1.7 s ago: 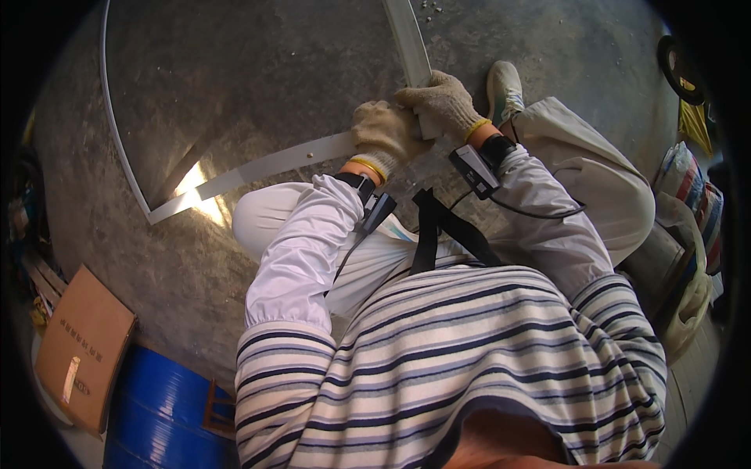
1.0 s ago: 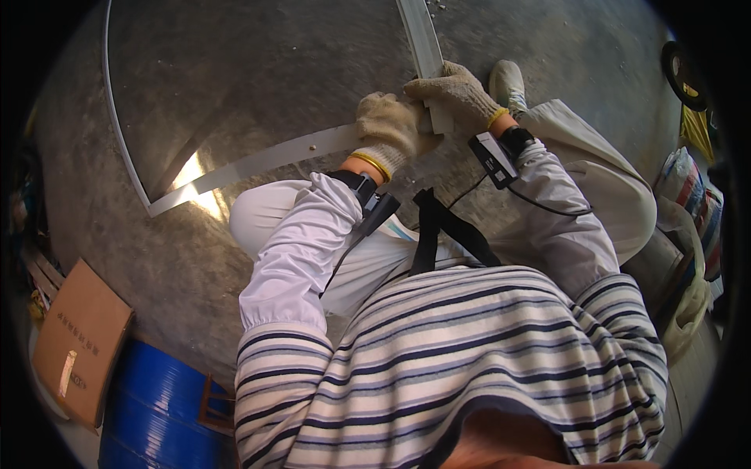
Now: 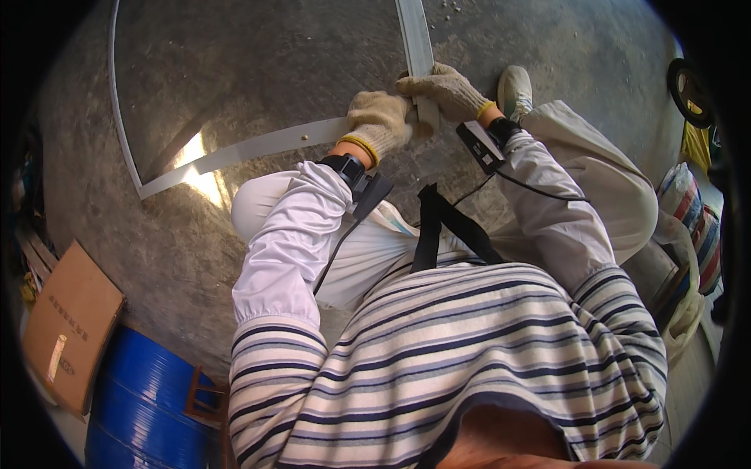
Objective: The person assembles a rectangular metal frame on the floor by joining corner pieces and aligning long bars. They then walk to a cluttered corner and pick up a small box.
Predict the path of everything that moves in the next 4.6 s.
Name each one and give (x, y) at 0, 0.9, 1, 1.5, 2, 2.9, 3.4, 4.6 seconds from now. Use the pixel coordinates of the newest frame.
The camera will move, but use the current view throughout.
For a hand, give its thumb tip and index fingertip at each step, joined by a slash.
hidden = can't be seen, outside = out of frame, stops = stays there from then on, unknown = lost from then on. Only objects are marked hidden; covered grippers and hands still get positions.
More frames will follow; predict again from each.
left hand: (425, 130)/(401, 113) (410, 124)/(395, 108) (408, 122)/(399, 107) (388, 120)/(392, 104) (409, 126)/(393, 104) (408, 126)/(391, 100) (395, 124)/(389, 110) (396, 131)/(388, 110)
right hand: (402, 92)/(404, 83) (402, 100)/(433, 87) (402, 106)/(432, 89) (397, 117)/(426, 115) (407, 126)/(417, 130) (415, 121)/(414, 118) (404, 96)/(403, 75) (403, 117)/(399, 92)

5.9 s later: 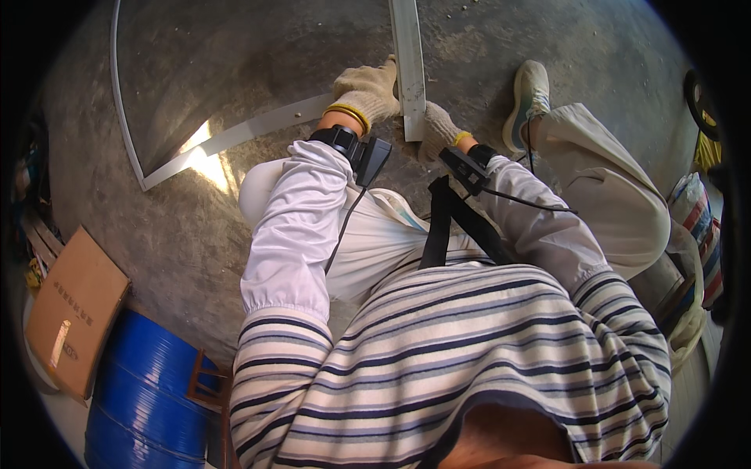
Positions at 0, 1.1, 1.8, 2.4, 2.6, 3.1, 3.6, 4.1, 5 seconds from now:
aluminum-framed mesh window screen: (258, 26) (255, 24) (217, 42) (222, 40) (219, 38) (226, 33) (232, 41) outside hidden
left hand: (403, 104)/(387, 62) (384, 97)/(379, 82) (314, 66)/(340, 60) (325, 67)/(340, 70) (325, 64)/(342, 61) (320, 82)/(331, 83) (356, 87)/(351, 82) (360, 130)/(335, 102) (113, 222)/(141, 237)
right hand: (401, 101)/(394, 113) (388, 97)/(388, 92) (353, 68)/(349, 67) (371, 66)/(367, 69) (358, 61)/(357, 64) (363, 52)/(369, 54) (367, 51)/(368, 55) (419, 30)/(422, 51) unknown

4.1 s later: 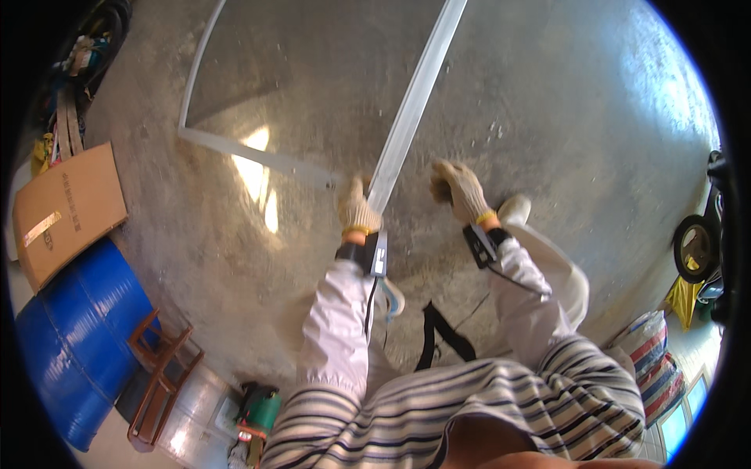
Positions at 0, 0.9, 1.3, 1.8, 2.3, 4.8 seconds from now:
aluminum-framed mesh window screen: (319, 53) outside hidden hidden hidden hidden
left hand: (374, 209)/(366, 182) (213, 206)/(219, 221) unknown
right hand: (442, 161)/(438, 175) (626, 165)/(626, 181) (683, 104)/(683, 123) unknown

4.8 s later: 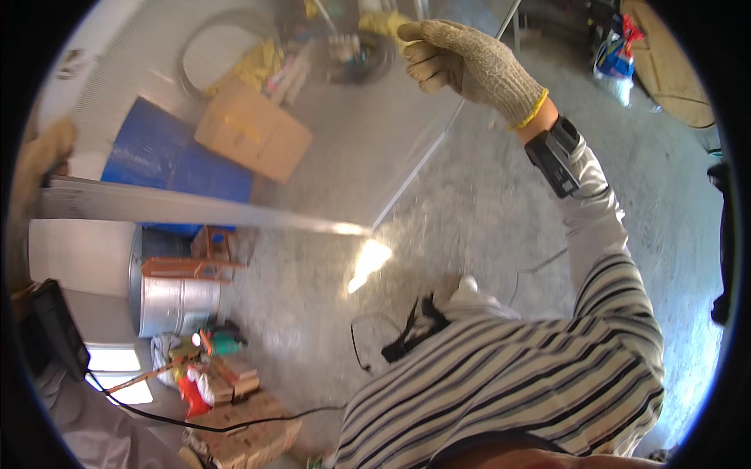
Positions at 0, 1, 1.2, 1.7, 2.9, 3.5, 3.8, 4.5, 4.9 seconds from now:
aluminum-framed mesh window screen: (287, 94) (587, 392) (616, 409) (636, 374) (562, 319) (570, 321) stops

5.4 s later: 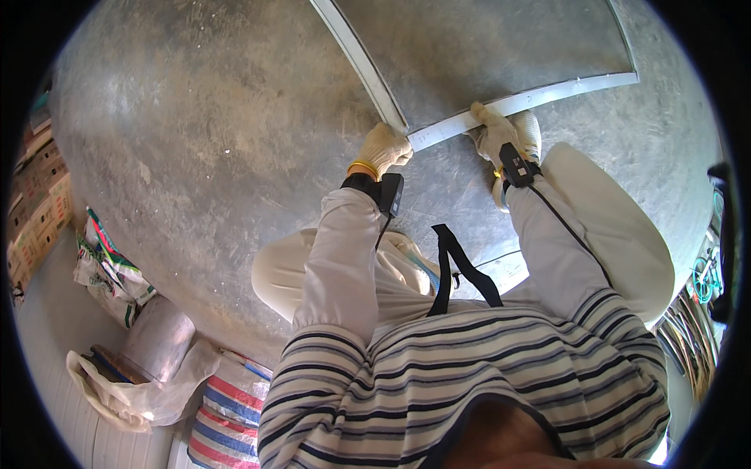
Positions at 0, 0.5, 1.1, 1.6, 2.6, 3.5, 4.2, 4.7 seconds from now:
aluminum-framed mesh window screen: (475, 19) (474, 25) (483, 29) (482, 32) (477, 35) stops
left hand: (407, 147)/(402, 147) (407, 141)/(402, 147) (482, 209)/(452, 210) (415, 131)/(420, 135) (414, 121)/(411, 130) (416, 137)/(409, 140) (399, 117)/(399, 121) (407, 117)/(405, 119)
right hand: (477, 105)/(476, 105) (473, 102)/(470, 103) (475, 98)/(468, 98) (476, 97)/(469, 98) (465, 97)/(460, 99) (458, 100)/(448, 104) (455, 101)/(444, 107) (421, 131)/(420, 122)

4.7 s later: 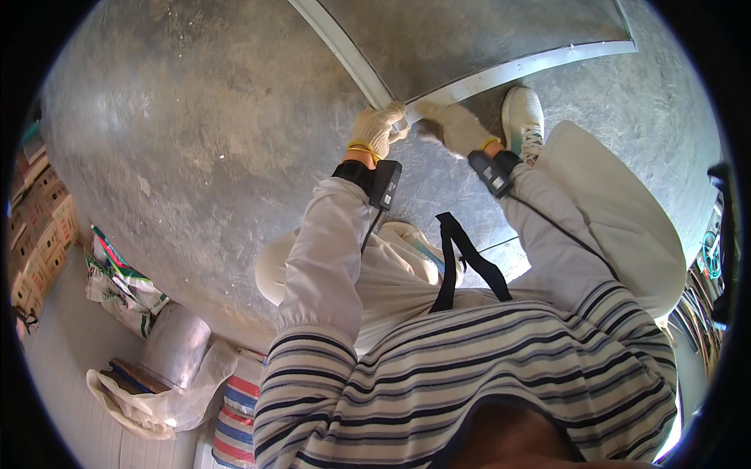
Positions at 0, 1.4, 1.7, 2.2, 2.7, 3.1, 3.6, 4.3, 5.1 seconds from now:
aluminum-framed mesh window screen: (464, 12) outside outside outside outside outside outside outside outside
left hand: (401, 103)/(400, 105) (395, 110)/(397, 111) (400, 114)/(404, 120) (410, 100)/(417, 115) (413, 100)/(415, 111) (414, 99)/(412, 114) (405, 77)/(406, 104) (363, 78)/(371, 104) (315, 115)/(313, 117)
right hand: (417, 117)/(416, 108) (398, 124)/(395, 131) (405, 117)/(395, 113) (415, 118)/(408, 116) (413, 132)/(411, 135) (415, 117)/(415, 129) (423, 117)/(416, 123) (406, 127)/(405, 132) (451, 77)/(448, 79)

